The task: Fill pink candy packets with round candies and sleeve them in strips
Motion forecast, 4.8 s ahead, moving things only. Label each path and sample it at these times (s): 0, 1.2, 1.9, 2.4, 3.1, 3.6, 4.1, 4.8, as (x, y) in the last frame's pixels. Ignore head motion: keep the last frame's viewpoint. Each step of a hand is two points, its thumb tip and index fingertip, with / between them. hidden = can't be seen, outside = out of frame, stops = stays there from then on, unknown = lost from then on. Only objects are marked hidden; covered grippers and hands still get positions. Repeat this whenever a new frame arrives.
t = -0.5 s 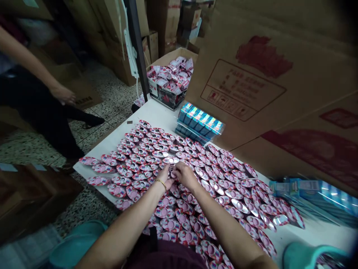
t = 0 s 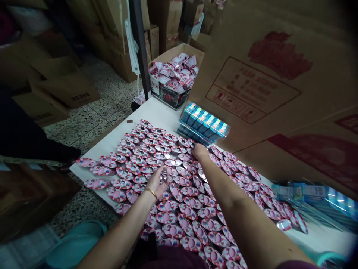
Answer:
handful of round foil-topped candies: (163, 176) (171, 182) (147, 192) (144, 195) (150, 186) (147, 186) (94, 207) (74, 195)
left hand: (163, 165)/(166, 168) (174, 171)/(174, 172) (152, 181)/(150, 180) (147, 185)/(147, 183) (155, 176)/(156, 174) (153, 174)/(154, 174) (102, 196)/(106, 199) (81, 185)/(86, 186)
right hand: (194, 151)/(195, 148) (173, 177)/(173, 176) (180, 149)/(180, 147) (178, 149)/(177, 145) (172, 157)/(172, 152) (163, 164)/(167, 162) (143, 177)/(148, 169) (120, 183)/(124, 180)

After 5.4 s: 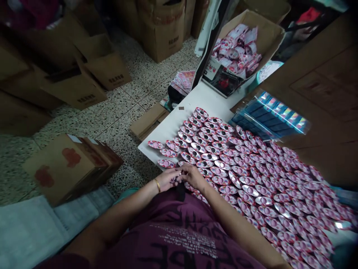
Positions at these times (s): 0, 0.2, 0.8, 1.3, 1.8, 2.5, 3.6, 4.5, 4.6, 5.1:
handful of round foil-topped candies: (176, 180) (181, 186) (183, 168) (186, 170) (190, 174) (185, 166) (170, 164) (176, 162) (181, 165) (186, 164)
left hand: (180, 172)/(182, 172) (187, 180)/(188, 182) (186, 161)/(189, 161) (190, 162)/(192, 163) (197, 168)/(195, 165) (190, 161)/(191, 159) (172, 154)/(176, 155) (175, 149)/(181, 155) (180, 150)/(185, 160) (186, 151)/(193, 158)
right hand: (176, 178)/(174, 172) (189, 179)/(186, 178) (204, 168)/(206, 163) (198, 171)/(195, 169) (204, 168)/(203, 168) (205, 164)/(208, 158) (177, 160)/(174, 159) (183, 157)/(181, 154) (183, 163)/(179, 163) (212, 153)/(213, 150)

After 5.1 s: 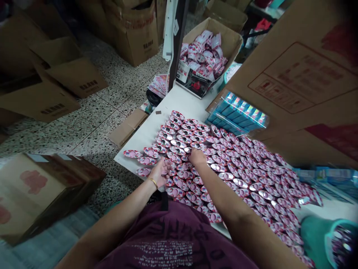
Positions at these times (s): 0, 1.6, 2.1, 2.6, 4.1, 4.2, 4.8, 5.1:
handful of round foil-topped candies: hidden hidden (324, 236) hidden (160, 162) (159, 161) (157, 164) (156, 160)
left hand: (164, 157)/(171, 163) (197, 192)/(200, 190) (221, 196)/(227, 195) (278, 208)/(286, 214) (159, 154)/(164, 154) (160, 154)/(164, 153) (157, 155)/(162, 154) (159, 152)/(162, 152)
right hand: (191, 155)/(193, 151) outside (322, 231)/(325, 232) unknown

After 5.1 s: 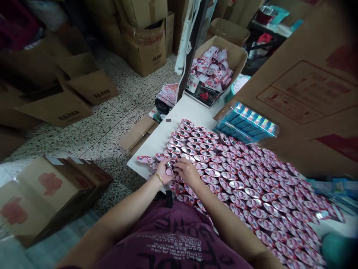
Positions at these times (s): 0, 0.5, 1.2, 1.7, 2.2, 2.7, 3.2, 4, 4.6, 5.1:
handful of round foil-topped candies: (169, 167) (163, 169) (154, 167) (152, 166) (154, 167) (153, 167) (157, 165) (179, 164) (184, 161) (190, 161)
left hand: (172, 159)/(175, 159) (164, 162)/(167, 162) (156, 160)/(158, 161) (153, 159)/(156, 160) (154, 159)/(156, 160) (154, 160)/(156, 160) (158, 158)/(161, 159) (182, 158)/(183, 159) (185, 152)/(188, 158) (192, 152)/(195, 158)
right hand: (176, 169)/(172, 168) (176, 152)/(174, 152) (176, 146)/(176, 143) (168, 156)/(168, 148) (168, 156)/(170, 150) (177, 180)/(173, 176) (191, 150)/(191, 150) (188, 158)/(185, 160) (208, 152)/(211, 148) (204, 151)/(201, 152)

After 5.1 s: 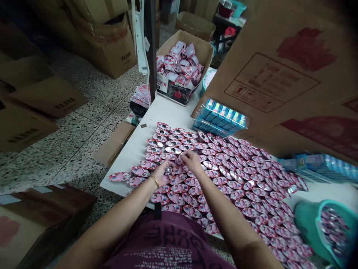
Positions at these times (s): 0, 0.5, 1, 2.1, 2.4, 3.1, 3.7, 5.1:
handful of round foil-topped candies: (168, 170) (164, 167) (166, 161) (160, 163) (163, 166) (156, 166) hidden (144, 170)
left hand: (169, 159)/(173, 166) (165, 158)/(168, 159) (167, 153)/(168, 156) (158, 154)/(162, 156) (164, 158)/(166, 159) (159, 159)/(157, 157) unknown
right hand: (182, 155)/(180, 157) (188, 147)/(191, 141) (170, 165)/(164, 164) (160, 162)/(157, 159) (164, 161)/(165, 160) (174, 150)/(177, 146) (155, 159)/(150, 158) (147, 169)/(145, 166)

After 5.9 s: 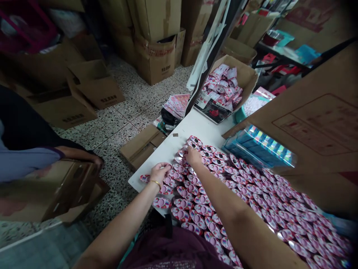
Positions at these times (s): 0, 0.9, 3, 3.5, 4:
right hand: (184, 154)/(186, 151) (190, 147)/(191, 144) outside unknown

